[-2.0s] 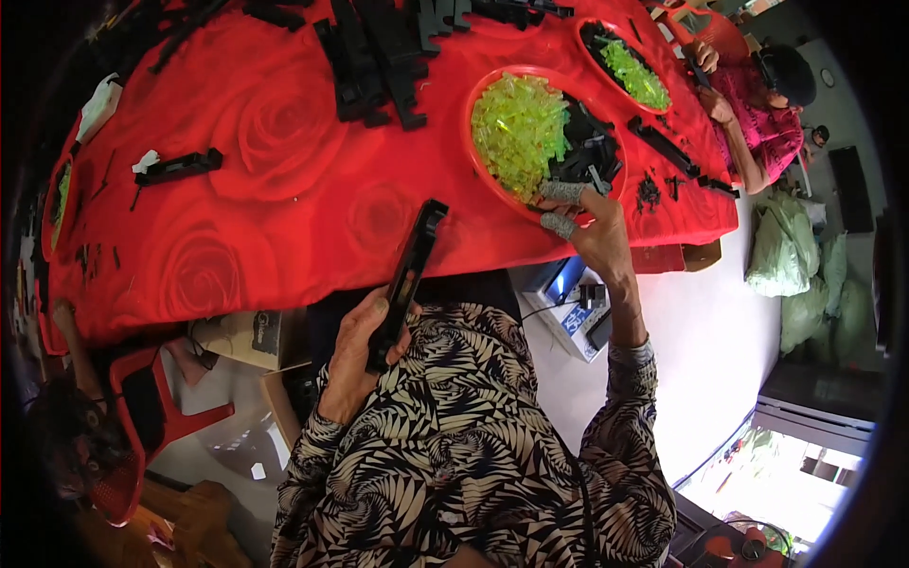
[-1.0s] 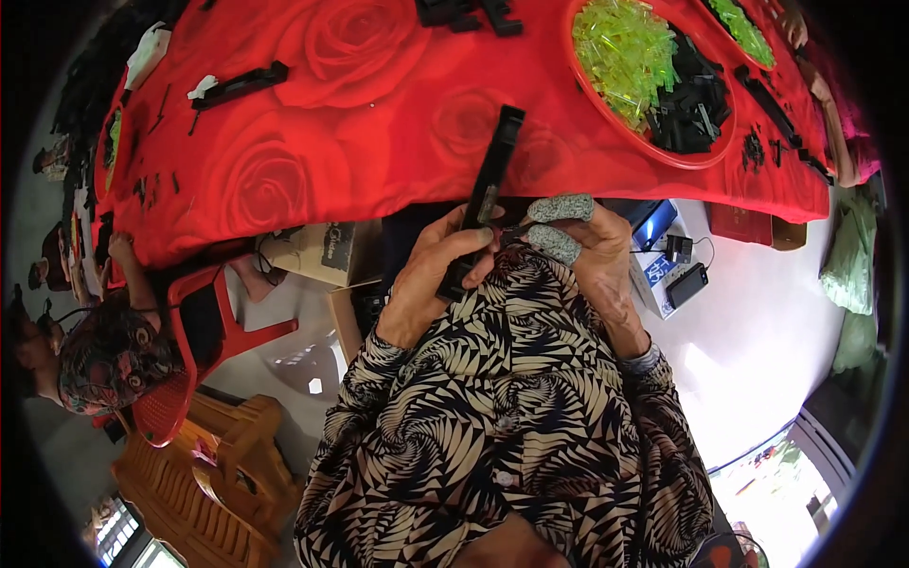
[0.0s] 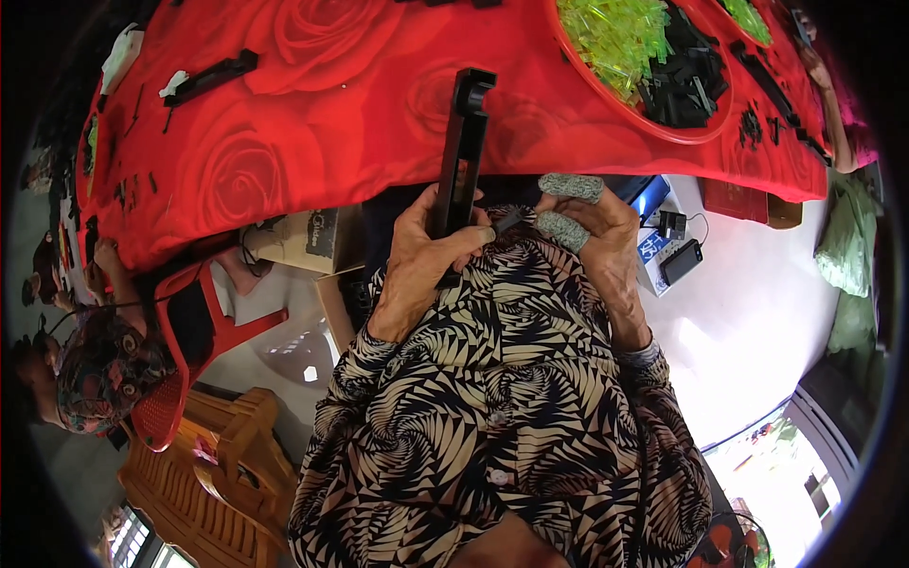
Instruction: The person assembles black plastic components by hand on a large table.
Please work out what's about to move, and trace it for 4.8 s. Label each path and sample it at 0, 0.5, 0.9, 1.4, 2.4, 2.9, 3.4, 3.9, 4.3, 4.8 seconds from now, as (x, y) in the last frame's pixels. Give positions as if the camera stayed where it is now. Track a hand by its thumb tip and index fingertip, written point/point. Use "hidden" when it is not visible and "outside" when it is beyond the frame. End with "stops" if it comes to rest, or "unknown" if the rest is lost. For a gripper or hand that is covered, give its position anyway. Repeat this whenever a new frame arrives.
long black plastic housing: (460, 163) (480, 164) (493, 166) (488, 163) (485, 180) (475, 196) stops
small black plastic strip: (507, 222) (504, 209) (508, 211) (508, 211) (549, 217) (488, 188) (482, 196) (482, 199) stops
left hand: (488, 232)/(475, 195) (499, 239)/(485, 209) (504, 244)/(492, 208) (502, 237)/(491, 206) (464, 192)/(491, 203) (452, 191)/(476, 194) stops
right hand: (542, 221)/(547, 185) (524, 237)/(521, 196) (523, 231)/(515, 204) (521, 228)/(518, 195) (585, 202)/(570, 149) (527, 154)/(478, 118) (516, 168)/(483, 130) (512, 175)/(490, 138) (514, 178)/(490, 138) (517, 180)/(483, 130)

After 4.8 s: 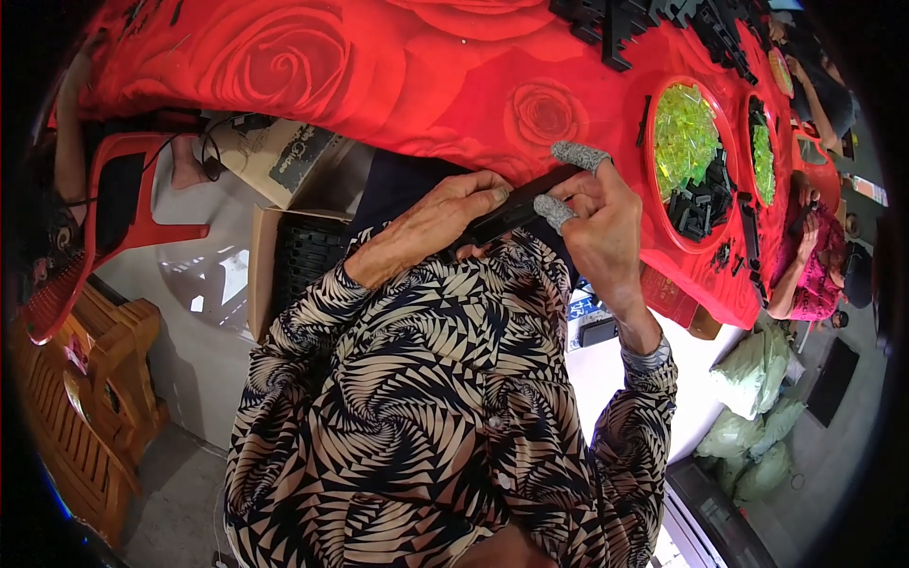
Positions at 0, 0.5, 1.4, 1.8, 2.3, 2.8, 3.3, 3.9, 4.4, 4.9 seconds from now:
long black plastic housing: (518, 206) (531, 188) (528, 185) (532, 189) (524, 198) (520, 198) (522, 202) (527, 194) (525, 193) (514, 190)
left hand: (503, 191)/(510, 208) (510, 219)/(505, 202) (497, 205)/(493, 200) (489, 219)/(501, 189) (480, 227)/(502, 197) (478, 226)/(501, 199) (475, 230)/(498, 199) (498, 219)/(498, 193) (491, 211)/(495, 194) (485, 205)/(485, 197)
right hand: (561, 212)/(558, 158) (553, 211)/(563, 158) (539, 212)/(551, 185) (542, 211)/(555, 187) (545, 226)/(555, 191) (569, 229)/(576, 198) (562, 231)/(564, 187) (552, 221)/(561, 170) (532, 215)/(549, 173) (520, 220)/(541, 171)

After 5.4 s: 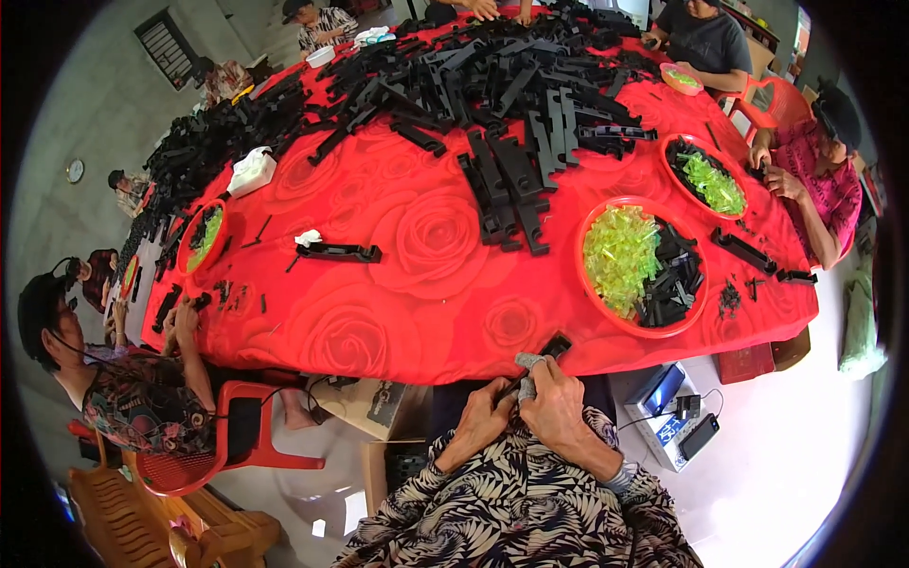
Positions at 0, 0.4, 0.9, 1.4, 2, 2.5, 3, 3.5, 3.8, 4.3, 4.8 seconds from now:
long black plastic housing: (521, 379) (522, 375) (516, 381) (512, 396) (517, 399) (515, 382) (510, 384) (524, 418) (521, 413) (525, 422) (520, 424)
left hand: (511, 393)/(510, 395) (509, 393)/(512, 387) (501, 396)/(504, 397) (504, 402)/(502, 412) (510, 406)/(509, 407) (500, 391)/(500, 392) (502, 401)/(500, 392) (519, 427)/(514, 416) (518, 424)/(512, 411) (522, 436)/(519, 424) (516, 432)/(508, 424)
right hand: (528, 395)/(525, 359) (528, 394)/(524, 362) (555, 364)/(567, 332) (521, 374)/(535, 349) (527, 367)/(538, 360) (529, 375)/(530, 356) (529, 394)/(536, 376) (533, 420)/(536, 408) (525, 419)/(531, 407) (558, 434)/(551, 419) (546, 429)/(537, 419)

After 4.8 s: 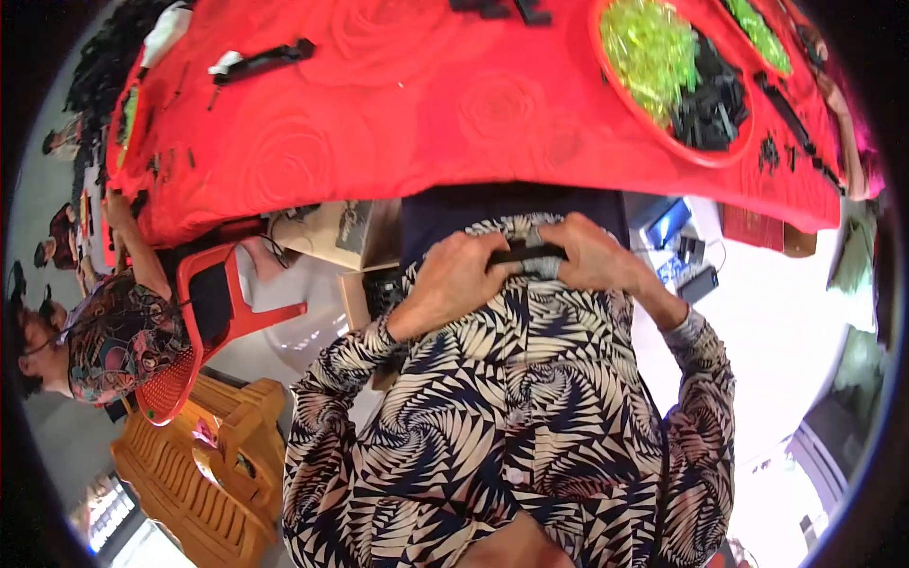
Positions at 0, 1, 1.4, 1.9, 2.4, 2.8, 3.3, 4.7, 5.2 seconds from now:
long black plastic housing: (517, 254) (518, 256) (518, 251) (516, 253) (520, 253) (499, 183) (502, 200) (514, 226) (515, 227)
left hand: (513, 266)/(501, 254) (509, 267)/(501, 257) (503, 267)/(502, 256) (496, 265)/(504, 245) (476, 282)/(506, 251) (386, 161)/(407, 147) (421, 168)/(445, 154) (480, 219)/(480, 199) (482, 217)/(481, 197)
right hand: (550, 264)/(537, 248) (554, 264)/(547, 248) (560, 258)/(551, 245) (551, 261)/(543, 242) (549, 266)/(544, 245) (565, 213)/(556, 187) (561, 220)/(561, 202) (541, 253)/(533, 223) (537, 246)/(528, 212)

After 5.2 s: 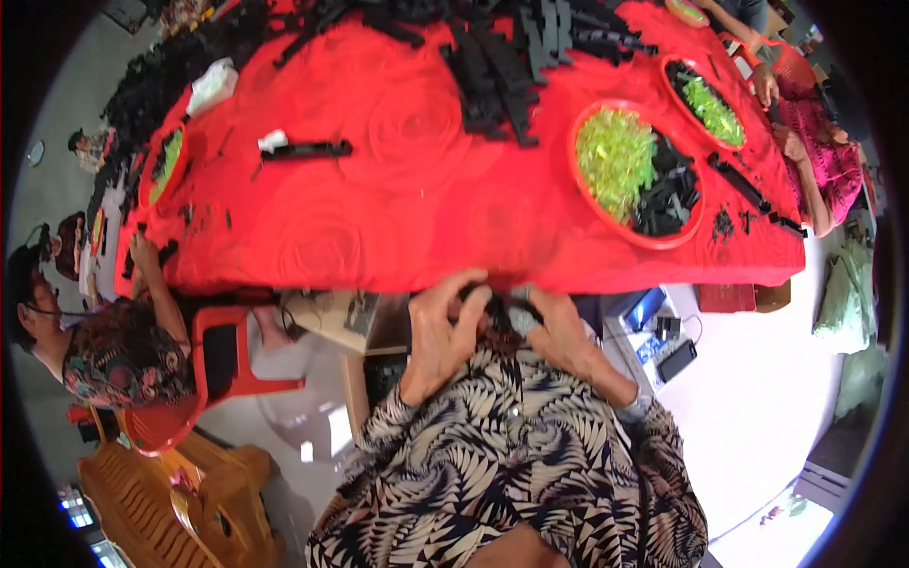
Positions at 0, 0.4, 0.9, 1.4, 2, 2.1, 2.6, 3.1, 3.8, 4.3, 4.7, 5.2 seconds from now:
long black plastic housing: (504, 302) (481, 286) (481, 285) (477, 301) (456, 254) (454, 219) (462, 200) (470, 213) (460, 254) (450, 274) (448, 284) (454, 289)
left hand: (479, 293)/(478, 278) (392, 255)/(412, 244) (436, 267)/(442, 253) (455, 297)/(447, 277) (351, 276)/(363, 260) (361, 268)/(375, 259) (470, 284)/(454, 271) (490, 290)/(488, 278) (375, 228)/(415, 206) (394, 240)/(431, 241) (412, 252)/(433, 250) (414, 265)/(434, 261)
right hand: (522, 319)/(514, 292) (540, 277)/(541, 248) (503, 297)/(501, 268) (497, 322)/(491, 298) (531, 269)/(550, 211) (552, 240)/(561, 193) (473, 231)/(485, 187) (484, 238)/(475, 207) (478, 267)/(475, 250) (482, 295)/(468, 271) (479, 303)/(456, 277) (476, 304)/(470, 297)

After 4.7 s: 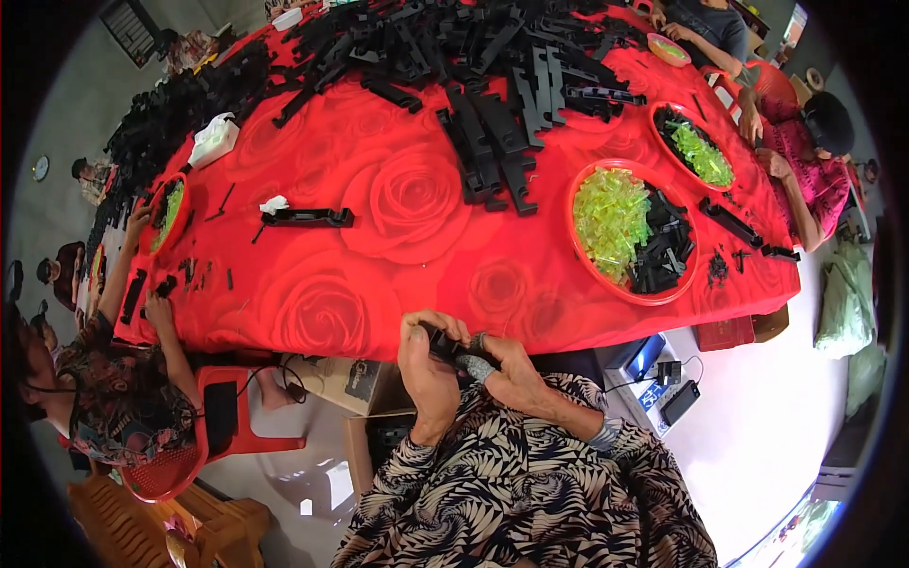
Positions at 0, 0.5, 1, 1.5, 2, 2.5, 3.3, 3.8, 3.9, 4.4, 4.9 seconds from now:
long black plastic housing: (454, 355) (460, 359) (449, 341) (440, 346) (442, 354) (444, 327) (467, 337) (459, 338) (459, 338) (458, 337) (469, 339)
left hand: (419, 327)/(439, 324) (421, 339)/(441, 334) (389, 311)/(419, 311) (354, 306)/(382, 304) (370, 297)/(396, 301) (411, 276)/(441, 288) (439, 331)/(481, 355) (433, 337)/(473, 358) (430, 341)/(471, 361) (420, 340)/(461, 356) (416, 350)/(454, 364)
right hand: (484, 371)/(461, 346) (481, 371)/(474, 364) (468, 354)/(464, 323) (510, 321)/(492, 322) (500, 344)/(495, 319) (453, 387)/(442, 335) (458, 400)/(460, 373) (464, 400)/(461, 379) (461, 397)/(457, 375) (451, 398)/(456, 377) (443, 389)/(444, 348)

